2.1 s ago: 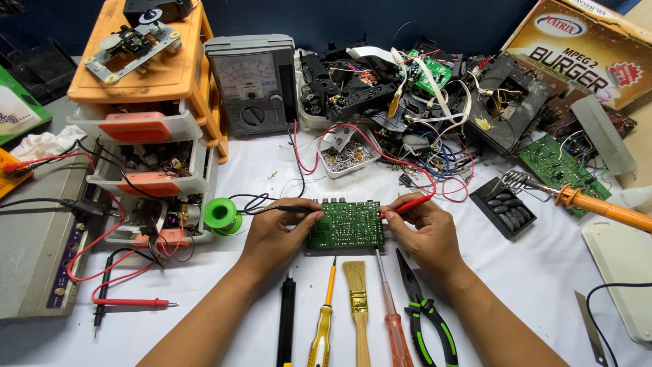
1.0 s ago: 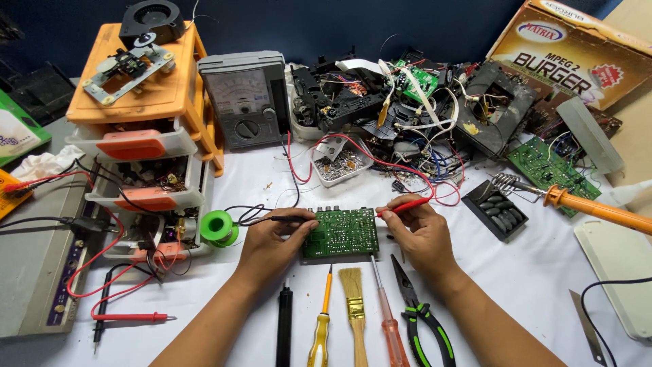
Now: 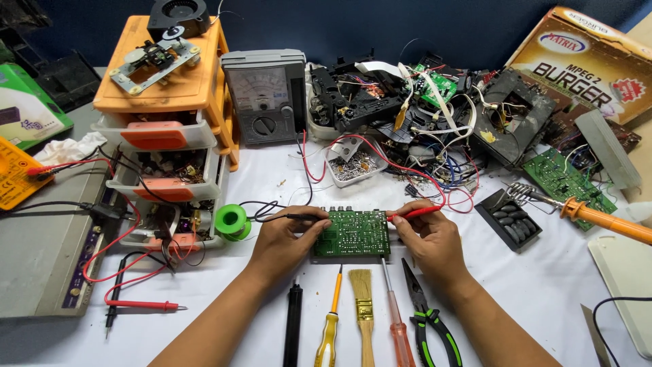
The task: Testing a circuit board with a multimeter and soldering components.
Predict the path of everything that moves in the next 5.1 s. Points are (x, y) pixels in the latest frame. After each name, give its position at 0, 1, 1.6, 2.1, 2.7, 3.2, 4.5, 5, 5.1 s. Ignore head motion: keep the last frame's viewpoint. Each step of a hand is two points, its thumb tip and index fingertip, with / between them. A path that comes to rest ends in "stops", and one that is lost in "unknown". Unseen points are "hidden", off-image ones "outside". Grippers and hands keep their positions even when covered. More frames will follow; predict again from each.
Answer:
red multimeter probe: (417, 212) (412, 216) (413, 217) (412, 216) (406, 220) stops
right hand: (396, 221)/(398, 216) (389, 222)/(391, 217) (390, 222)/(393, 218) (389, 225)/(391, 219) (382, 228)/(384, 223) (381, 226)/(383, 219) (382, 226)/(383, 220) (382, 232)/(384, 225) (383, 232)/(384, 224)

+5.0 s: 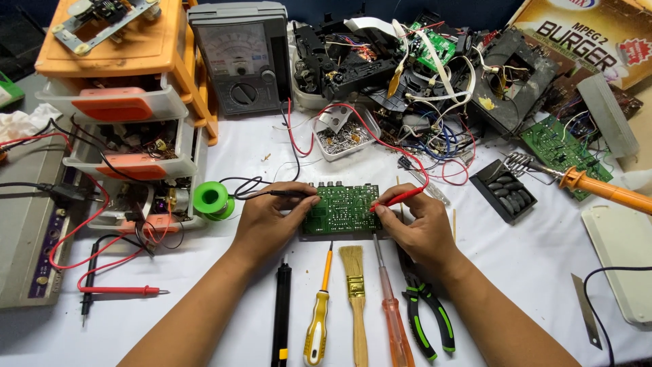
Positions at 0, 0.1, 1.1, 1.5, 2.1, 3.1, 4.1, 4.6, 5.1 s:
red multimeter probe: (401, 198) (401, 197) (397, 199) (397, 200) (390, 202) (392, 201) (393, 200) (393, 200) (387, 202)

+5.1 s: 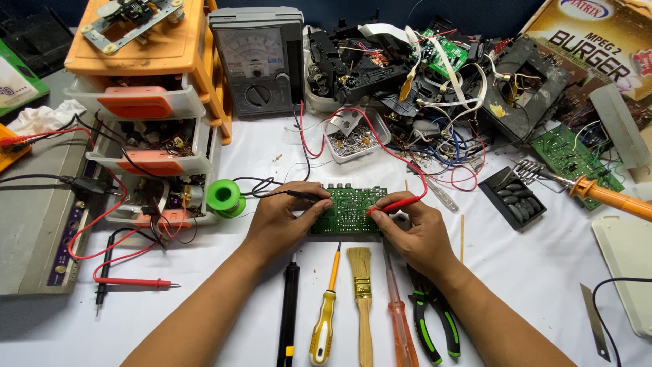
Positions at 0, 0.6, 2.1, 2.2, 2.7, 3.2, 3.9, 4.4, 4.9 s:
red multimeter probe: (396, 205) (395, 205) (397, 201) (397, 202) (405, 196) (401, 198) (401, 197) (400, 197) (416, 190)
right hand: (373, 214)/(375, 207) (371, 215)/(373, 209) (373, 211)/(376, 204) (372, 211)/(376, 203) (383, 204)/(385, 196) (377, 205)/(381, 197) (378, 204)/(379, 196) (379, 205)/(380, 199) (393, 197)/(394, 192)

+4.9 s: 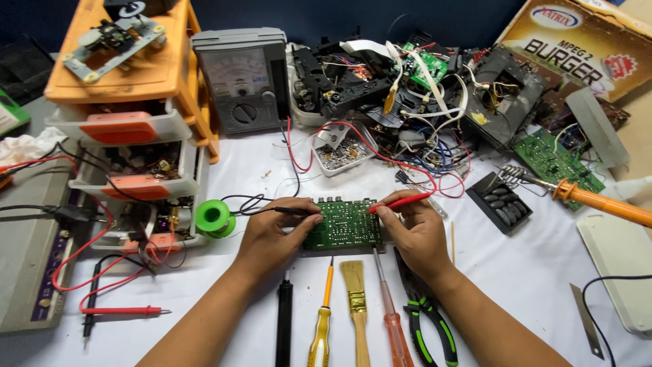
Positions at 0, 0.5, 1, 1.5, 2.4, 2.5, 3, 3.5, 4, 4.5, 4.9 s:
red multimeter probe: (403, 201) (394, 212) stops
right hand: (381, 209)/(382, 204) (370, 222)/(372, 215) (372, 222)/(373, 216) (372, 222)/(373, 217) (374, 220)/(374, 215) (372, 221)/(373, 217) stops

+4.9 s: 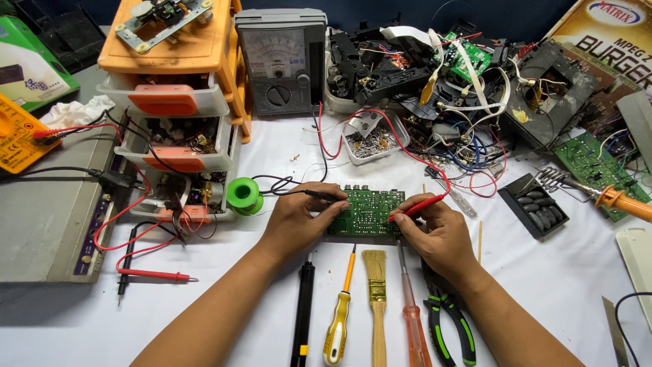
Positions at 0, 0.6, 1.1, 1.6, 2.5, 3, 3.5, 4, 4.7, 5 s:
red multimeter probe: (421, 205) (424, 207) (418, 208) (419, 208) (417, 206) (408, 197) (409, 189) (404, 193) (421, 188) (420, 191)
right hand: (398, 216)/(399, 210) (400, 214)/(401, 208) (398, 217)/(401, 212) (398, 218)/(400, 212) (395, 217)/(398, 212) (392, 214)/(389, 207) (398, 205)/(391, 195) (390, 211)/(385, 201) (403, 204)/(400, 195) (404, 207)/(400, 199)

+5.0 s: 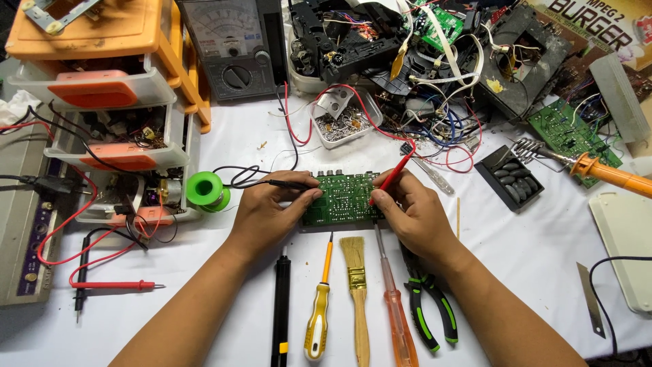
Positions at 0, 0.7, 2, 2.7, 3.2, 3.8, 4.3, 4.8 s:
black multimeter probe: (289, 185) (290, 185) (245, 157) (264, 156) (273, 155) stops
red multimeter probe: (394, 172) (389, 175) (437, 148) (379, 156) (372, 163) stops
thin wooden stick: (400, 170) (400, 170) (400, 170) (400, 170) (400, 170) (425, 180) (407, 152) (400, 164)
left hand: (317, 194)/(316, 184) (317, 195)/(316, 184) (264, 162)/(250, 126) (251, 180)/(264, 130) (302, 181)/(312, 155) (297, 179)/(308, 158) (335, 224)/(327, 162) (329, 227)/(328, 157)
right hand: (379, 191)/(375, 182) (372, 191)/(370, 183) (423, 163)/(430, 125) (390, 167)/(388, 155) (416, 196)/(410, 190) (423, 179)/(419, 169) (391, 169)/(400, 151) (382, 178)/(391, 167)

